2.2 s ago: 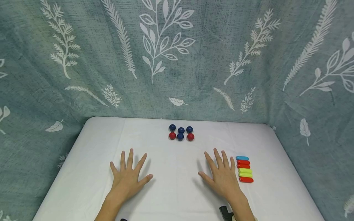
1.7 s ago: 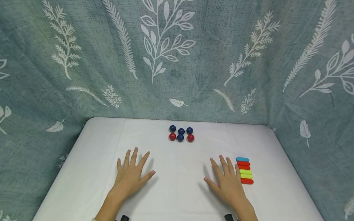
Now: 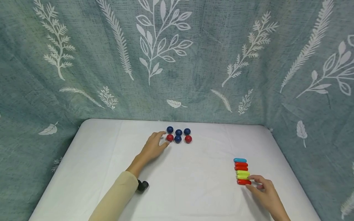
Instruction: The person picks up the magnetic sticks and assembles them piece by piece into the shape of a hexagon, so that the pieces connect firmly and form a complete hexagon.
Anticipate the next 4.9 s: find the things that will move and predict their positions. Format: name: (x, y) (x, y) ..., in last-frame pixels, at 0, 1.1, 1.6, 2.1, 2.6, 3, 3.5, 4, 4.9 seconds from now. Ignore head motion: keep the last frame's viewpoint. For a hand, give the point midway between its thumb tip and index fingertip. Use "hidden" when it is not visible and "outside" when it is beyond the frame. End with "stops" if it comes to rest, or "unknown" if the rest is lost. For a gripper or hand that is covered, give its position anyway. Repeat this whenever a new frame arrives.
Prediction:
red magnetic ball: (170, 138) (169, 138) (169, 139) (161, 143) (151, 148) (145, 154) (143, 158) stops
red magnetic stick: (244, 182) (245, 184) (243, 185) (230, 181) (212, 172) (200, 166) (187, 161) (174, 157) (156, 157)
left hand: (172, 136) (175, 136) (174, 137) (166, 142) (157, 147) (151, 152) (149, 156) stops
right hand: (248, 179) (246, 182) (244, 182) (230, 178) (214, 169) (202, 164) (190, 160) (177, 155) (160, 155)

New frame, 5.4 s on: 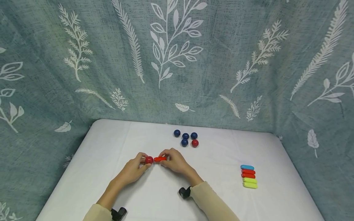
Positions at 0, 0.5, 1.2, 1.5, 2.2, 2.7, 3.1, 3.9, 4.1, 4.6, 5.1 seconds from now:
left hand: (155, 159) (157, 159) (161, 162) stops
right hand: (165, 158) (164, 159) (164, 159) (165, 159) (166, 159) (181, 155) (195, 150) (201, 142) stops

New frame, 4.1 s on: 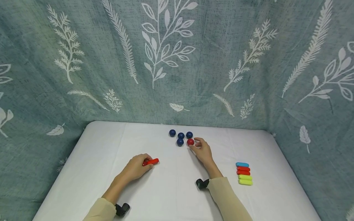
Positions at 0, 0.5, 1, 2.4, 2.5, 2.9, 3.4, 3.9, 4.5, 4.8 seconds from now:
red magnetic ball: (190, 142) (190, 142) (190, 142) (177, 150) (175, 151) (167, 153) (162, 157) stops
right hand: (196, 141) (195, 140) (195, 141) (180, 149) (179, 149) (172, 152) (166, 155) (165, 156) (169, 156) (177, 157)

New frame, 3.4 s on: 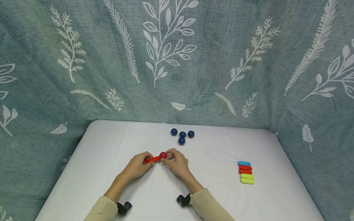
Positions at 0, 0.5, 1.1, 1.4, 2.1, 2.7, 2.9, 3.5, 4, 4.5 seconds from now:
left hand: (159, 160) (163, 157) stops
right hand: (168, 154) (166, 155) (171, 155) (179, 156) (200, 161) (219, 169) (228, 173) (248, 177) (251, 178) (251, 179)

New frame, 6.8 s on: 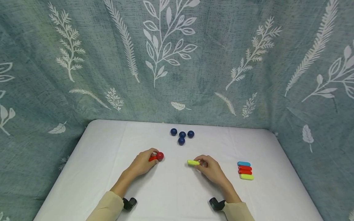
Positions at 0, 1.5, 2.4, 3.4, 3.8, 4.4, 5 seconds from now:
yellow magnetic stick: (194, 163) (170, 156) (165, 156) stops
right hand: (198, 162) (175, 154) (172, 155) (183, 144) (187, 139) stops

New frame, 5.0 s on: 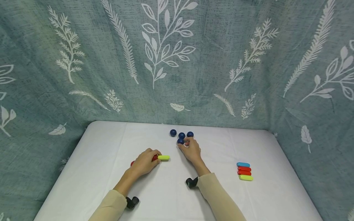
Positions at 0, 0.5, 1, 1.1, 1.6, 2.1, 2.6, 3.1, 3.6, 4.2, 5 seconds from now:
dark blue magnetic ball: (180, 142) (167, 141) stops
dark blue magnetic ball: (181, 136) (181, 136) (181, 136) (181, 136) (181, 136) (182, 137) (182, 143) (178, 153) (174, 157) (171, 158) (170, 158)
right hand: (185, 141) (185, 141) (185, 140) (186, 139) (186, 134) (186, 134) (186, 141) (182, 151) (179, 155) (175, 156) (184, 155)

